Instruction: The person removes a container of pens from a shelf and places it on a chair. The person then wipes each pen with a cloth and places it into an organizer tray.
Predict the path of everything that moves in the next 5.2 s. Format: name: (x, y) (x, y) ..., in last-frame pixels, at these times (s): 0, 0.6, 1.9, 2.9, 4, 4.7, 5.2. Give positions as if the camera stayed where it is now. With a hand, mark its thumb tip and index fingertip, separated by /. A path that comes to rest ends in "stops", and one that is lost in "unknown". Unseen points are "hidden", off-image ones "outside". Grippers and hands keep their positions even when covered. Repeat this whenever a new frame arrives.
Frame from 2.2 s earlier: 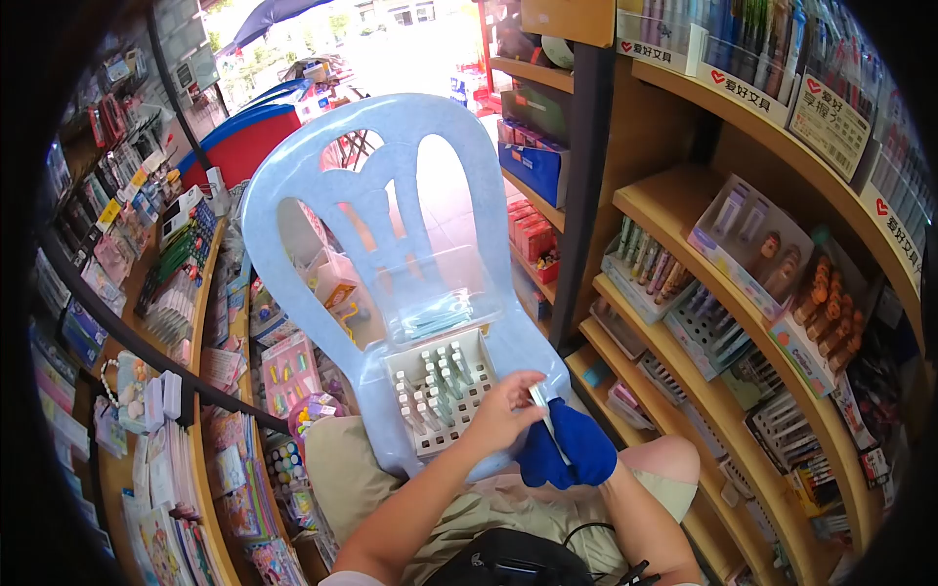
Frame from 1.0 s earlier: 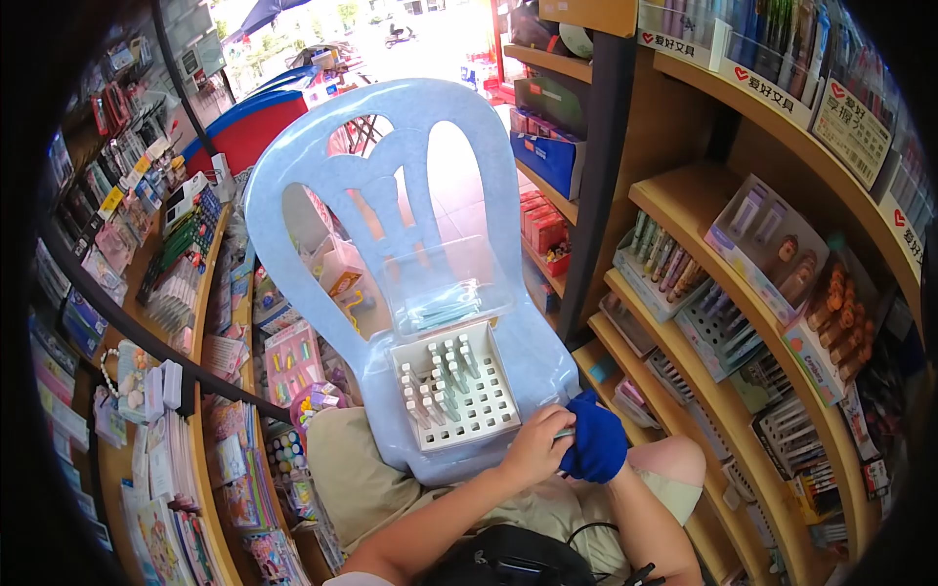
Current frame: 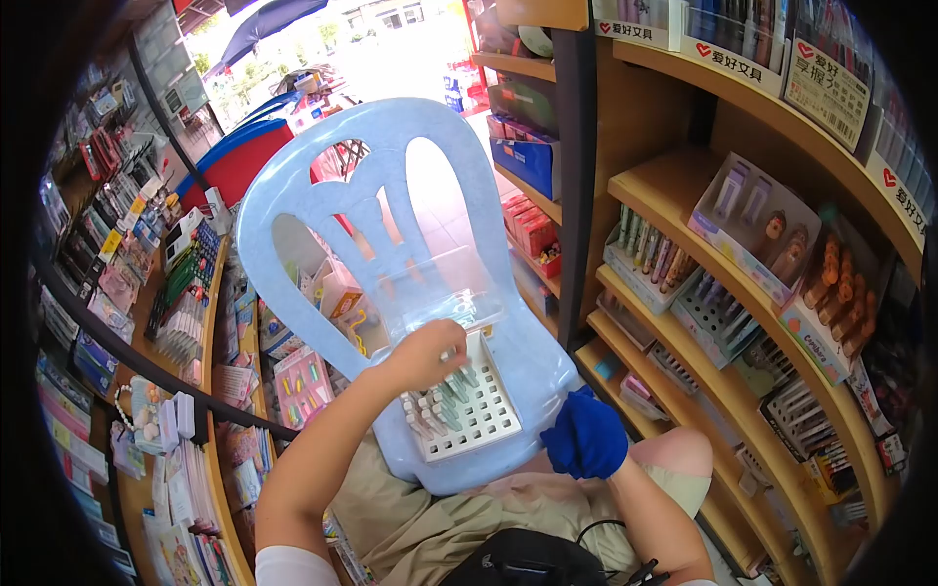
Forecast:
mint green pen: (467, 369) (463, 367) (558, 404) (527, 386) (460, 315) hidden hidden
mint green pen: hidden hidden hidden hidden hidden (466, 352) (577, 454)
left hand: (465, 365)/(461, 354) (442, 379)/(449, 366) (559, 381)/(552, 378) (536, 392)/(541, 374) (455, 324)/(454, 324) (448, 350)/(454, 331) (562, 433)/(570, 419)
right hand: (554, 434)/(567, 426) (555, 433)/(570, 425) (567, 416)/(552, 427) (551, 434)/(563, 425) (561, 428)/(574, 423) (564, 421)/(570, 416) (568, 407)/(554, 408)

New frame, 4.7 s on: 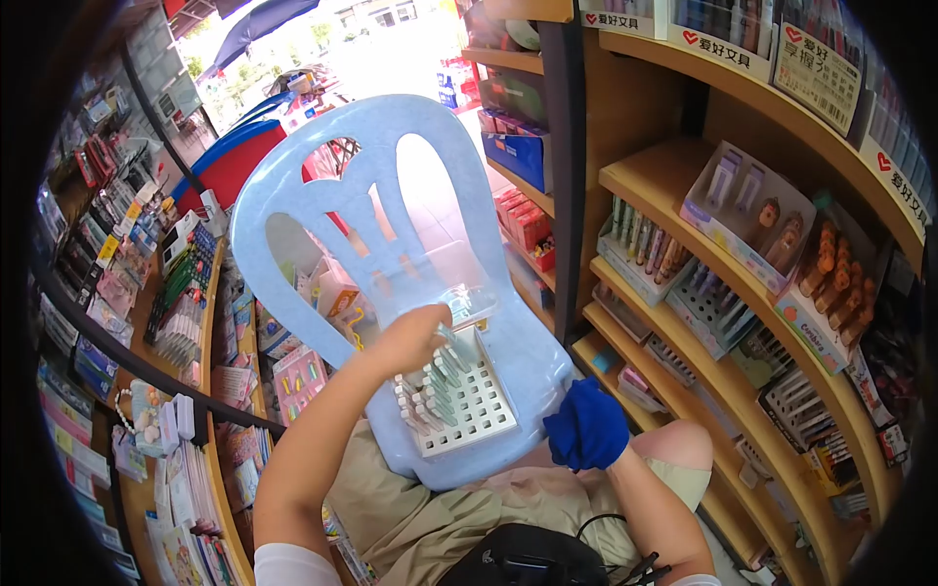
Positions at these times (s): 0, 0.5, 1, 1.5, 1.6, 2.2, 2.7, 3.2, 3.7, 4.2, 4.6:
blue cloth: (588, 426) (580, 438) (575, 440) (581, 425) (588, 423) (585, 429) (582, 428) (586, 430) (565, 443) (548, 445) (538, 440)
mint green pen: (459, 346) (572, 447) (562, 427) (536, 399) (563, 406) (472, 291) hidden hidden hidden hidden hidden
left hand: (442, 344)/(447, 325) (557, 426)/(564, 412) (552, 394)/(550, 392) (540, 378)/(550, 384) (561, 398)/(562, 391) (479, 300)/(479, 284) (455, 340)/(460, 330) (448, 347)/(448, 341) (435, 348)/(445, 341) stops
right hand: (559, 414)/(565, 409) (563, 399)/(549, 401) (560, 403)/(548, 406) (550, 410)/(555, 411) (557, 412)/(568, 399) (554, 424)/(567, 418) (554, 422)/(565, 417) (560, 420)/(566, 418) (546, 424)/(537, 424) (522, 427)/(520, 434) (511, 430)/(510, 432)

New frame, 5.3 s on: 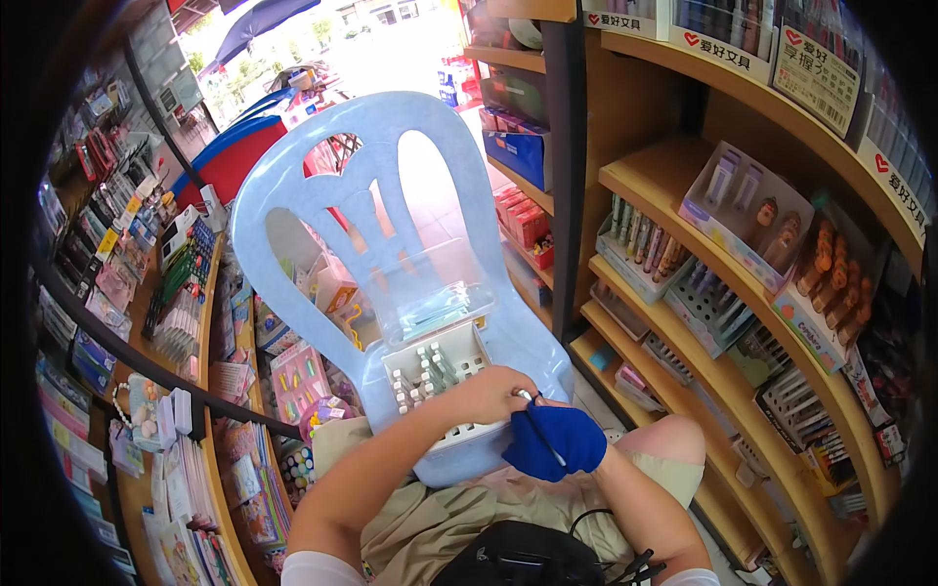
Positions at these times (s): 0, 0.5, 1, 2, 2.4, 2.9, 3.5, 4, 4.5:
blue cloth: (554, 441) (571, 442) (565, 442) (588, 424) (586, 429) (578, 426) (575, 421) (574, 422) (557, 428)
mint green pen: (542, 431) (540, 394) (533, 380) (563, 413) (568, 415) (507, 339) (455, 303) hidden hidden
left hand: (523, 407)/(533, 395) (533, 364)/(525, 367) (533, 365)/(531, 361) (556, 428)/(567, 411) (565, 423)/(576, 399) (504, 330)/(515, 320) (445, 322)/(444, 315) (436, 367)/(438, 352) (431, 368)/(431, 353)
right hand: (539, 402)/(523, 406) (556, 403)/(543, 408) (549, 403)/(539, 409) (564, 394)/(567, 396) (571, 391)/(569, 395) (553, 408)/(557, 410) (576, 378)/(564, 398) (581, 385)/(568, 414) (541, 413)/(529, 422)

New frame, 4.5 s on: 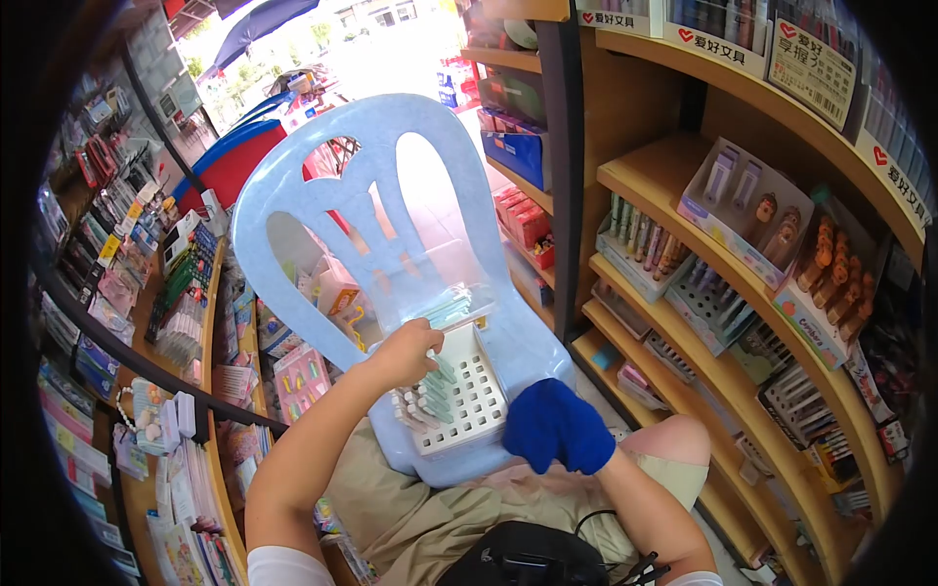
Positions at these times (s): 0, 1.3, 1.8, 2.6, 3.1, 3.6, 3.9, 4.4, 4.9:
blue cloth: (558, 428) (577, 435) (574, 418) (579, 419) (581, 413) (576, 413) (577, 412) (559, 423) (543, 433)
mint green pen: (443, 366) (572, 447) (569, 438) (558, 435) (476, 362) (443, 310) hidden hidden hidden
left hand: (432, 369)/(432, 354) (563, 413)/(570, 392) (553, 465)/(561, 461) (544, 462)/(542, 450) (478, 382)/(477, 366) (423, 325)/(422, 320) (447, 338)/(448, 333) (428, 354)/(431, 347) (433, 365)/(437, 351)
right hand: (542, 413)/(530, 422) (577, 389)/(557, 392) (576, 383)/(570, 389) (566, 386)/(561, 391) (555, 395)/(556, 404) (554, 405)/(550, 403) (555, 405)/(554, 404) (532, 421)/(529, 420) (514, 440)/(514, 436)

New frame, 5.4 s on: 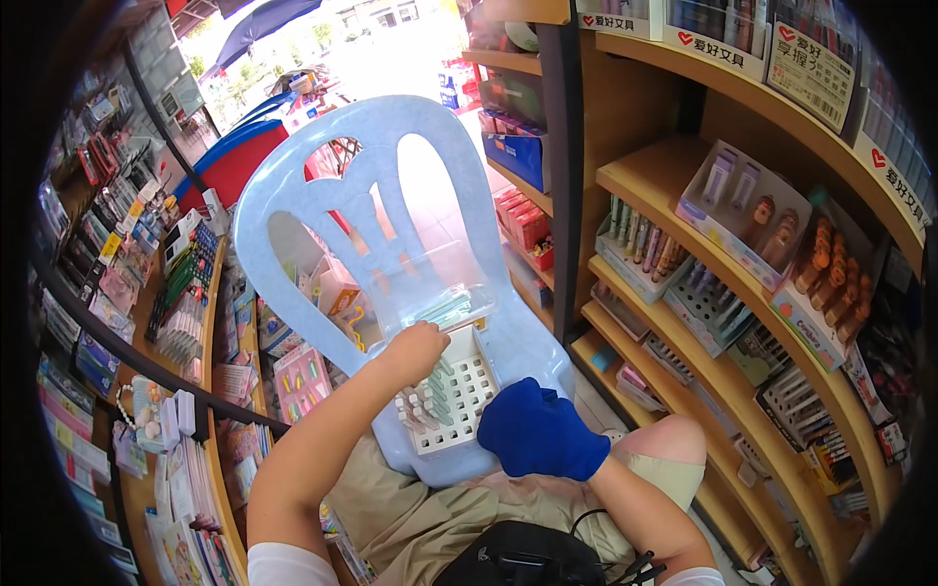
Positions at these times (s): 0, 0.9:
mint green pen: (443, 363) (435, 338)
left hand: (428, 356)/(433, 351) (410, 326)/(415, 318)

